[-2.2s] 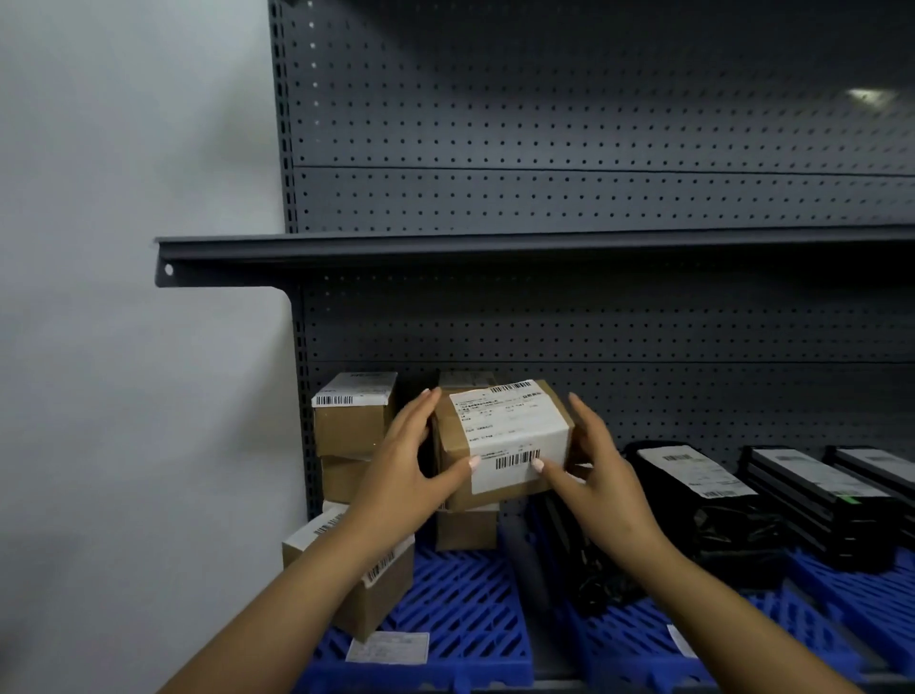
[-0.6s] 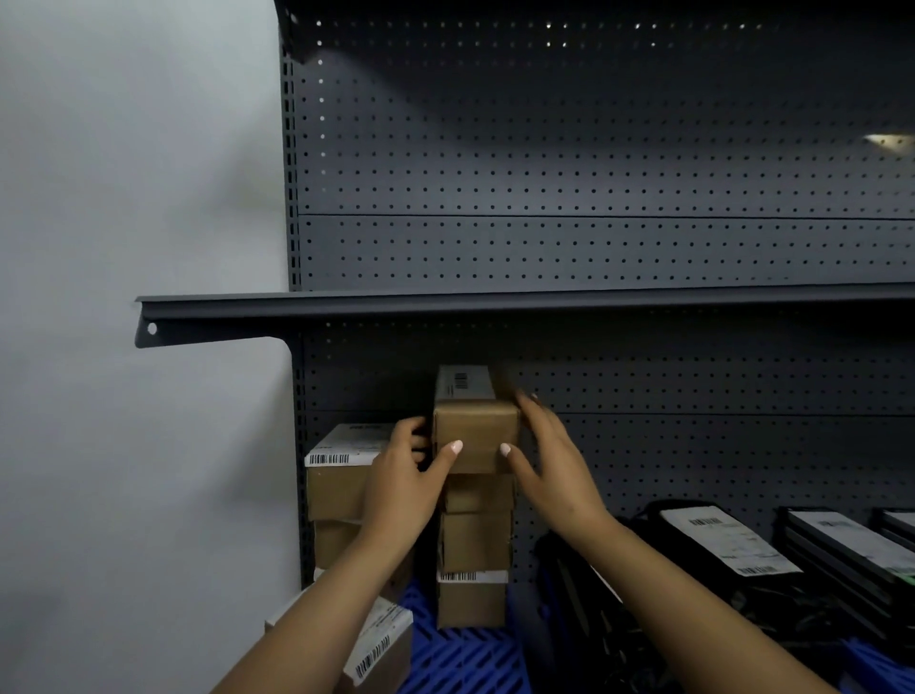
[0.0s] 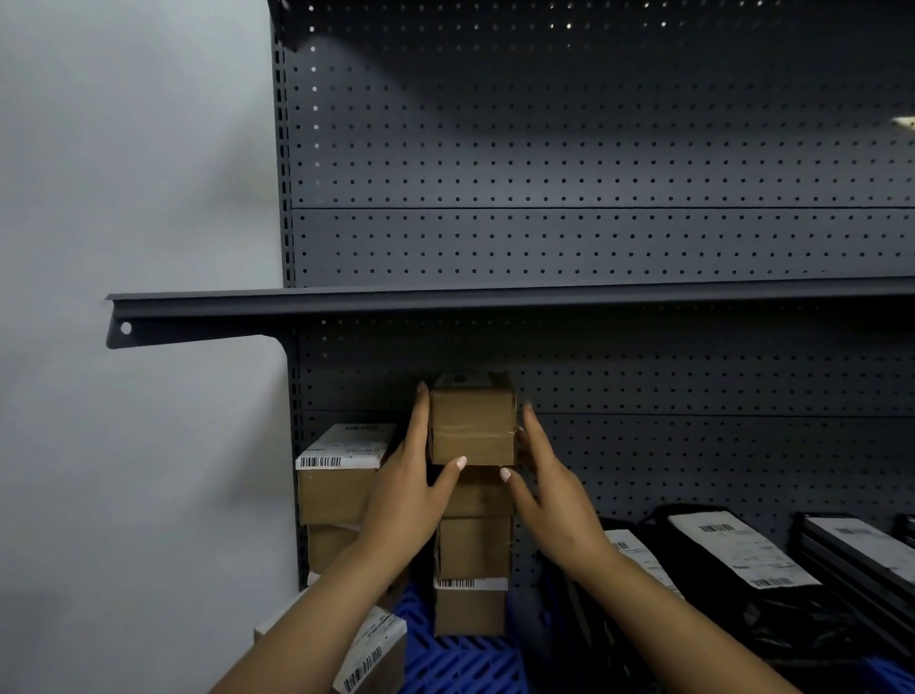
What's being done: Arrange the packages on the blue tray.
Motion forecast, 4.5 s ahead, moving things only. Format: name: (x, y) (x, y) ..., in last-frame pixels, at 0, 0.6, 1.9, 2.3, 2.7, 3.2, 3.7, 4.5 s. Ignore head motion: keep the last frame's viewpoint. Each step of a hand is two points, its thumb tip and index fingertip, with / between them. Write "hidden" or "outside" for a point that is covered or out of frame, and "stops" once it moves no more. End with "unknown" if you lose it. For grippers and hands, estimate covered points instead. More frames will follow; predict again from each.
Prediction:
small cardboard box with white label: (350, 655) (350, 655) (350, 655) (350, 655) (348, 658) (338, 653) (294, 604) (287, 499)
left hand: (467, 456)/(420, 383) (470, 444)/(435, 379) (359, 631)/(335, 553) (283, 668)/(267, 596) (266, 690)/(271, 600) outside/(248, 592) outside/(174, 554) (179, 556)/(187, 448)
right hand: (499, 470)/(529, 401) (499, 452)/(524, 390) (460, 626)/(450, 543) (384, 670)/(391, 580) (360, 688)/(384, 595) (342, 682)/(370, 594) (295, 682)/(323, 570) (249, 626)/(267, 503)

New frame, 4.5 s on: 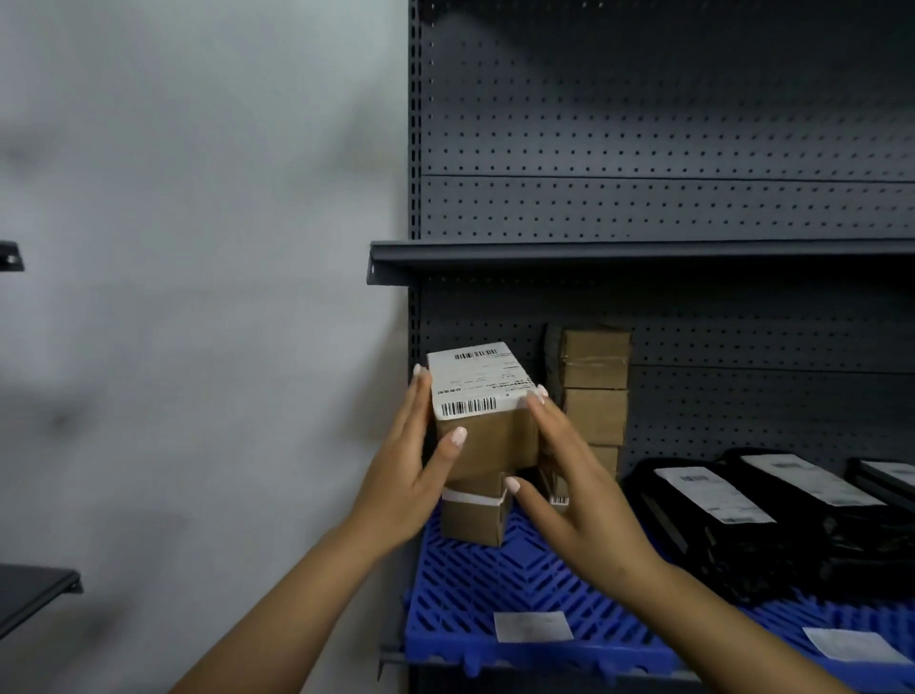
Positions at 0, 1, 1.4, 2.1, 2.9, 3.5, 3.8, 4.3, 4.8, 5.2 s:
small cardboard box with white label: (483, 408) (483, 362) (494, 360) (487, 353) (487, 353) (487, 353) (487, 353) (487, 353) (474, 350) (475, 350)
left hand: (465, 428)/(424, 362) (477, 381)/(439, 335) (472, 404)/(458, 352) (481, 409)/(448, 352) (479, 517)/(448, 475) (475, 463)/(437, 406) (468, 451)/(456, 398) (470, 458)/(451, 393) (473, 445)/(446, 371) (473, 445)/(448, 375)
right hand: (508, 481)/(526, 393) (504, 449)/(505, 385) (501, 442)/(512, 381) (482, 427)/(480, 382) (495, 543)/(493, 488) (511, 502)/(505, 455) (509, 491)/(500, 434) (506, 486)/(493, 429) (499, 439)/(496, 382) (497, 438)/(493, 383)

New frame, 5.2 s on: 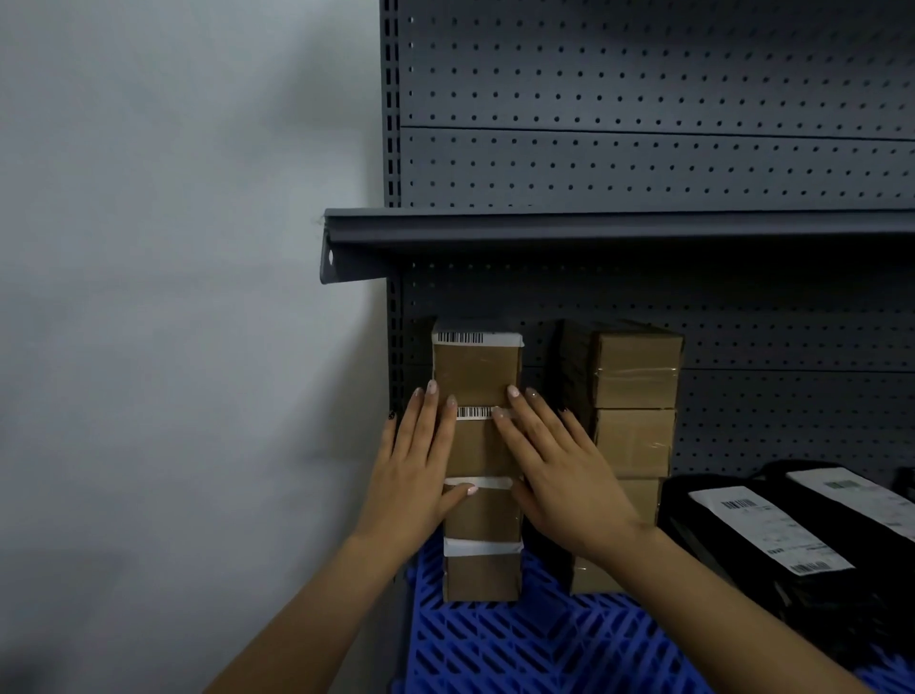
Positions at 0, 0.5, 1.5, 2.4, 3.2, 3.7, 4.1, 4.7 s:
left hand: (479, 488)/(444, 396) (476, 556)/(425, 477) (477, 470)/(429, 404) (492, 454)/(465, 377) (474, 515)/(454, 441) (468, 599)/(483, 546) (473, 607)/(484, 550) (476, 533)/(459, 423)
right hand: (511, 481)/(504, 408) (512, 562)/(514, 532) (505, 509)/(506, 440) (509, 469)/(506, 395) (517, 534)/(509, 470) (514, 610)/(496, 551) (510, 610)/(495, 550) (525, 521)/(513, 438)

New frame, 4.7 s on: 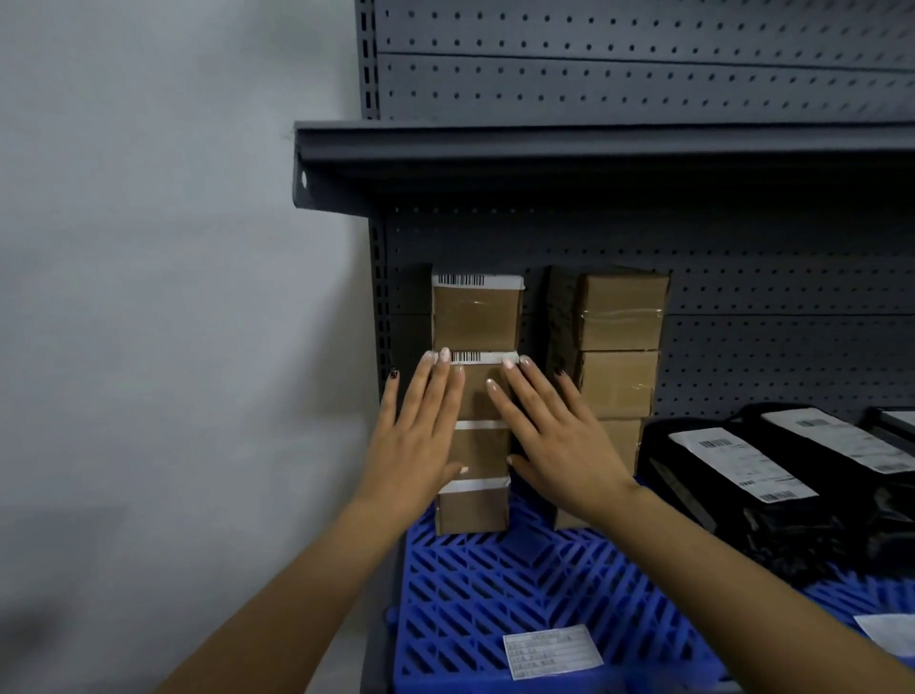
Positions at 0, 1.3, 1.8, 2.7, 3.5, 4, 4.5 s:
left hand: (465, 471)/(447, 366) (571, 504)/(560, 398) (611, 509)/(563, 415) (618, 517)/(568, 428) (623, 464)/(615, 380) (623, 464)/(608, 378) (622, 417)/(618, 330)
right hand: (512, 459)/(500, 380) (627, 498)/(633, 412) (628, 488)/(660, 410) (638, 525)/(660, 439) (652, 461)/(668, 384) (644, 464)/(656, 385) (660, 431)/(658, 345)

